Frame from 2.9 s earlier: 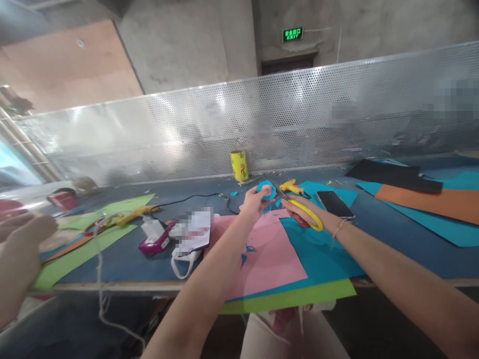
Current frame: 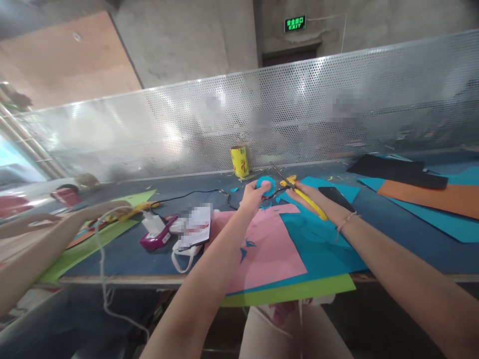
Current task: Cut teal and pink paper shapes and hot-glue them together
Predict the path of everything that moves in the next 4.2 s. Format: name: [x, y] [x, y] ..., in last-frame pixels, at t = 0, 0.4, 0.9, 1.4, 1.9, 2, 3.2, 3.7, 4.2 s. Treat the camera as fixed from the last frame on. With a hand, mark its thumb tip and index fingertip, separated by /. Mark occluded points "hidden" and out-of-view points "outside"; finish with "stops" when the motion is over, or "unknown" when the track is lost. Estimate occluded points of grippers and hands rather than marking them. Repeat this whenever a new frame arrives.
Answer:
yellow and red handled scissors: hidden [301, 198] [299, 200] [298, 200] [298, 201] [298, 201] [299, 200] [293, 205] [290, 215]
teal paper circle with pink center: [266, 185] [265, 184] [264, 184] [265, 184] [266, 185] [267, 186] [268, 187] [262, 198] [258, 193]
left hand: [273, 185]/[267, 187] [272, 184]/[268, 184] [273, 184]/[269, 185] [273, 183]/[269, 185] [272, 183]/[271, 183] [273, 183]/[272, 183] [273, 180]/[267, 184] [266, 199]/[264, 195] [260, 199]/[256, 193]

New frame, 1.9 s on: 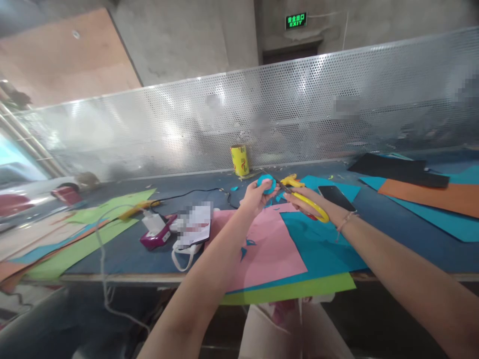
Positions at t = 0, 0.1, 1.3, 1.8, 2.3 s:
yellow and red handled scissors: [299, 199] [299, 200] [300, 199] [293, 203] [290, 214]
teal paper circle with pink center: [266, 183] [267, 185] [268, 186] [262, 197] [258, 192]
left hand: [272, 182]/[271, 182] [273, 182]/[272, 182] [273, 179]/[268, 183] [266, 198]/[264, 194] [260, 198]/[256, 192]
right hand: [283, 196]/[291, 203] [283, 196]/[291, 203] [281, 193]/[293, 205] [290, 207]/[296, 203] [291, 215]/[298, 214]

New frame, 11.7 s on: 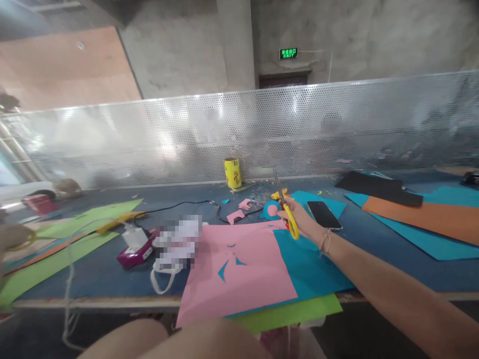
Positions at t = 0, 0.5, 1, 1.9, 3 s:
teal paper circle with pink center: [272, 210] [271, 210] [268, 208] [261, 203] [259, 199]
right hand: [275, 215]/[280, 206] [274, 215]/[279, 207] [275, 213]/[279, 205] [274, 215]/[276, 208] [271, 215]/[277, 216]

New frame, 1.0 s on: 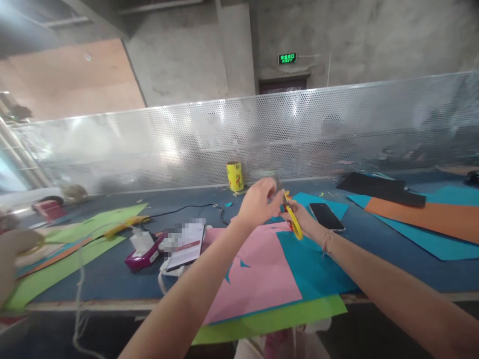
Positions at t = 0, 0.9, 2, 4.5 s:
yellow and red handled scissors: [291, 215] [291, 218] [289, 218] [284, 239]
teal paper circle with pink center: [270, 210] [263, 206] [262, 202] [254, 202]
left hand: [278, 191]/[273, 190] [267, 203]/[266, 206] [267, 202]/[264, 200] [262, 203]/[258, 203]
right hand: [277, 215]/[281, 208] [276, 217]/[278, 210] [274, 217]/[279, 218] [295, 189]/[296, 201]

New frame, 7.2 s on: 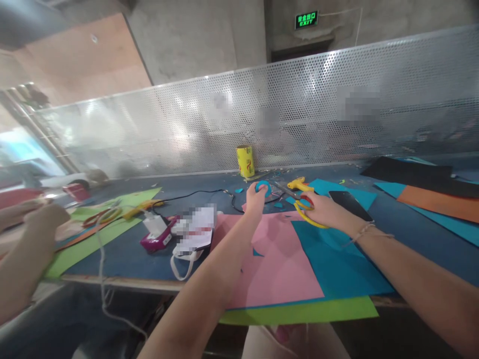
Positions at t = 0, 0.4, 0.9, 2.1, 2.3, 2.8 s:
left hand: [267, 186]/[265, 186] [274, 184]/[269, 186] [277, 182]/[271, 183] [279, 182]/[271, 184] stops
right hand: [298, 210]/[300, 200] [293, 204]/[294, 205] [292, 206]/[291, 207] [291, 207]/[287, 204] [290, 208]/[289, 205] [290, 202]/[292, 206]

